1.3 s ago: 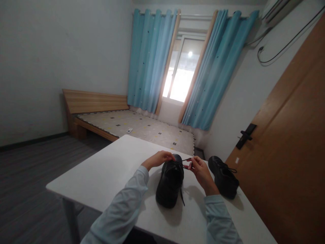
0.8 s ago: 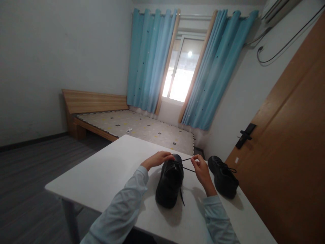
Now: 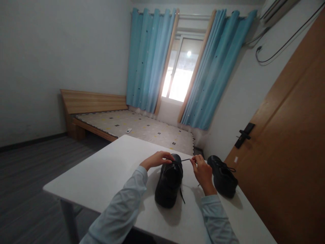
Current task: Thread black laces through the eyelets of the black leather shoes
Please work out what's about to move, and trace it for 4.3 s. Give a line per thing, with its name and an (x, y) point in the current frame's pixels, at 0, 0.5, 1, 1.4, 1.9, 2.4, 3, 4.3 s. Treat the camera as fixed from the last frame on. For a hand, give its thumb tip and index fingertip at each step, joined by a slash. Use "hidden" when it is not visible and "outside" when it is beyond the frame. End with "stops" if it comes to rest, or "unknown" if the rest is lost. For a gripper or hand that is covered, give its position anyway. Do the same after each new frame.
black shoelace: (185, 161) (179, 166) (176, 166) (176, 166) (176, 164) (176, 164) (176, 163) (173, 161)
left hand: (172, 163)/(174, 161) (172, 164)/(174, 160) (171, 163)/(171, 162) (172, 162)/(171, 161) (173, 159)/(172, 160) (174, 163)/(172, 159) (175, 158)/(172, 156) (168, 158)/(167, 154)
right hand: (191, 159)/(192, 161) (181, 164)/(182, 157) (176, 172)/(177, 159) stops

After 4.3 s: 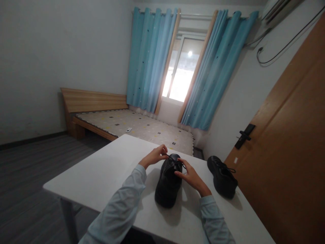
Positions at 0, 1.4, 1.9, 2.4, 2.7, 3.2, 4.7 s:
black shoelace: (173, 161) (171, 156) (178, 164) (181, 164) (182, 164) (183, 165) (187, 166)
left hand: (168, 158)/(166, 153) (167, 148)/(166, 147) (172, 168)/(175, 163) (173, 162)/(176, 158) stops
right hand: (176, 172)/(177, 159) (176, 173)/(178, 159) (182, 164)/(182, 164) (182, 162)/(182, 164) (182, 161)/(182, 163) (182, 163)/(184, 158) (193, 161)/(194, 162)

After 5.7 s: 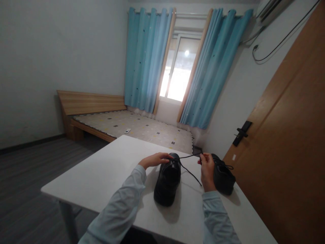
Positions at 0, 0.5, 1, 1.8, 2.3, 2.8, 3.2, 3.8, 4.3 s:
black shoelace: (188, 159) (184, 166) (180, 164) (180, 163) (178, 162) (176, 160) (174, 158) (174, 160) (172, 157)
left hand: (170, 162)/(174, 159) (170, 160)/(173, 159) (169, 161)/(168, 160) (170, 157)/(168, 158) (171, 157)/(169, 153) (169, 155)/(168, 152) (169, 153)/(168, 151) (167, 160)/(166, 159) (164, 152)/(163, 153)
right hand: (200, 154)/(202, 155) (186, 171)/(182, 156) (177, 170)/(177, 155) (176, 171)/(176, 156) (176, 172)/(176, 156) (176, 172)/(176, 156) (176, 171)/(176, 159) stops

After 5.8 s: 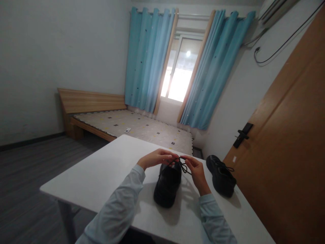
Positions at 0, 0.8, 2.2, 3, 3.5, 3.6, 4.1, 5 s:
black shoelace: (183, 164) (189, 166) (182, 167) (179, 163) (174, 160) (173, 159) (166, 152) (158, 144)
left hand: (173, 158)/(178, 157) (169, 152)/(170, 151) (167, 156)/(167, 157) (168, 156)/(168, 156) (162, 160)/(163, 160) (161, 160)/(161, 159) (160, 147)/(158, 148) (152, 135)/(150, 136)
right hand: (185, 160)/(182, 157) (200, 156)/(198, 154) (177, 167)/(179, 155) stops

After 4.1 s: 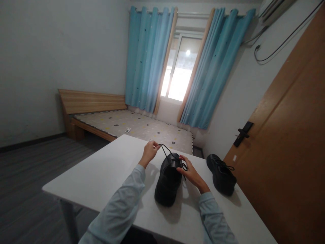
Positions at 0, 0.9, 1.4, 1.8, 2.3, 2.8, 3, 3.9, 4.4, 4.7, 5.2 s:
black shoelace: (167, 151) (159, 144) (152, 149) (157, 161) (157, 163) (156, 162) (154, 163) (153, 148) (155, 149) (153, 147) (117, 152)
left hand: (160, 146)/(158, 147) (152, 134)/(151, 136) (149, 135)/(148, 134) (163, 148)/(167, 150) (165, 161)/(165, 157) (165, 158)/(164, 160) (165, 155)/(165, 160) (152, 138)/(153, 139) (158, 150)/(156, 152) (156, 147)/(153, 150) (137, 148)/(134, 148)

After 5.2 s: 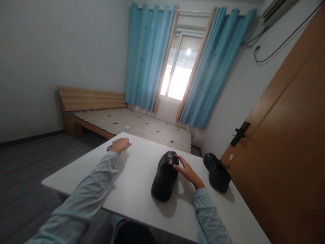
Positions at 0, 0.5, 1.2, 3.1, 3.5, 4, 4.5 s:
black insole: hidden hidden hidden hidden hidden (167, 173) (162, 160)
left hand: (131, 144)/(128, 145) (131, 152)/(130, 149) (163, 156)/(164, 157) (168, 173)/(166, 173) (169, 168)/(167, 169) (169, 159)/(168, 159) (160, 143)/(161, 144)
right hand: (173, 165)/(174, 155) (174, 165)/(174, 156) (173, 165)/(173, 156) (173, 162)/(170, 158) (173, 160)/(170, 156) (174, 160)/(170, 155) (175, 158)/(171, 155)

